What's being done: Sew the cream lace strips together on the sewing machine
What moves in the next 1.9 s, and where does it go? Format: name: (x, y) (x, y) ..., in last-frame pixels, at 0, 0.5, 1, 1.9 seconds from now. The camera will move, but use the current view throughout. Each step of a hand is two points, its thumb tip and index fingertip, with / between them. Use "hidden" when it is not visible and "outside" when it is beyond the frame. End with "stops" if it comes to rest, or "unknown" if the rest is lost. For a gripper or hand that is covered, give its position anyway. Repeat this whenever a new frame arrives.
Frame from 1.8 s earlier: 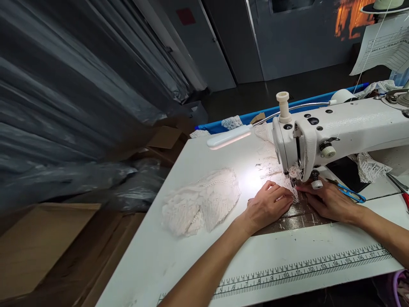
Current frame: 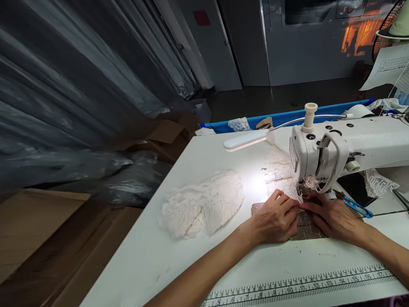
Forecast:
cream lace piece: (286, 185) (286, 185) (285, 182) (282, 178)
left hand: (298, 217)/(298, 214) (297, 218)/(298, 207) (297, 218)/(295, 204) (298, 217)/(291, 202)
right hand: (313, 211)/(299, 205) (311, 206)/(298, 199) (318, 211)/(299, 198) (316, 196)/(315, 194)

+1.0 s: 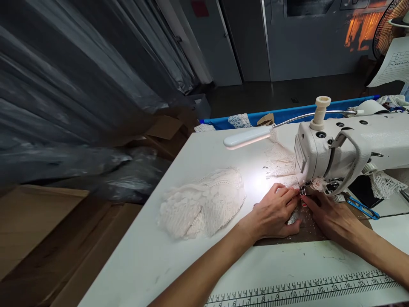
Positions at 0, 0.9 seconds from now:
right hand: (321, 212)/(302, 198) (320, 197)/(319, 194)

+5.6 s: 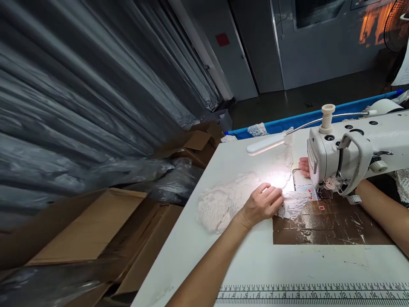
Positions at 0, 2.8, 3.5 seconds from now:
left hand: (281, 195)/(281, 203) (291, 160)/(288, 164) (280, 243)/(286, 216)

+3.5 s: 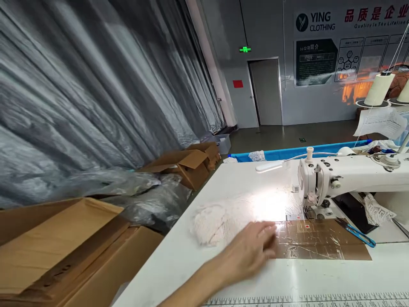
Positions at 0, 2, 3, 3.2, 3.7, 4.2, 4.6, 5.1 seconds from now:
cream lace piece: hidden hidden hidden hidden (240, 216) (263, 216) (299, 265) (311, 243)
left hand: (270, 252)/(278, 228) (285, 291)/(288, 253) (305, 226)/(302, 214) (301, 224)/(297, 213) (242, 213)/(240, 220) (259, 215)/(254, 229) (294, 239)/(289, 225) (296, 208)/(297, 208)

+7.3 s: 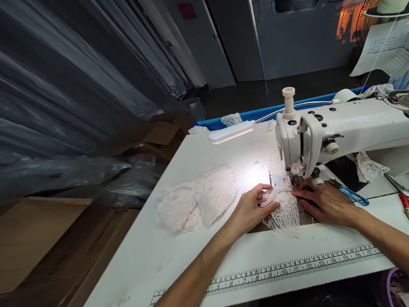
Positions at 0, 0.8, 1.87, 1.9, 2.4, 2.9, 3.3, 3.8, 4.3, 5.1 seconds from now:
cream lace piece: (282, 209) (281, 210) (289, 212) (289, 212) (287, 207) (288, 206) (288, 205) (290, 206) (289, 201) (281, 190)
left hand: (281, 202)/(273, 190) (277, 204)/(273, 191) (291, 202)/(290, 189) (291, 200)/(290, 189) (289, 198)/(291, 187) (288, 199)/(292, 187) (289, 198)/(291, 187) (289, 199)/(292, 193) (289, 193)/(289, 183) (278, 180)/(279, 170)
right hand: (302, 201)/(291, 193) (307, 210)/(292, 209) (306, 210)/(291, 208) (306, 209)/(292, 207) (305, 206)/(290, 202) (303, 204)/(290, 201) (304, 205)/(289, 200) (304, 205)/(291, 200) (302, 199)/(288, 190) (304, 198)/(293, 190)

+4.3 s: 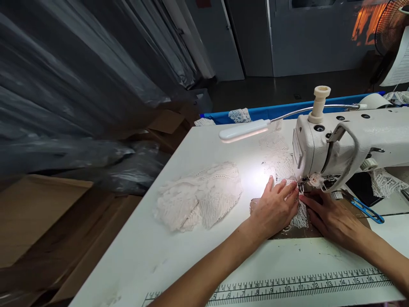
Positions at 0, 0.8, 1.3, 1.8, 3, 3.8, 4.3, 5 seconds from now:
cream lace piece: (298, 209) (289, 196) (293, 193) (292, 190) (290, 191) (290, 186) (290, 185) (288, 182)
left hand: (298, 200)/(298, 190) (287, 185)/(289, 175) (299, 219)/(295, 219) (300, 212)/(299, 210) (303, 215)/(300, 219) (301, 229)/(302, 219) (302, 213)/(303, 208) (299, 201)/(299, 205)
right hand: (311, 209)/(296, 197) (315, 208)/(302, 198) (314, 210)/(300, 202) (308, 216)/(305, 207) (315, 207)/(301, 197) (313, 207)/(301, 198) (322, 199)/(306, 192) (322, 200)/(308, 200)

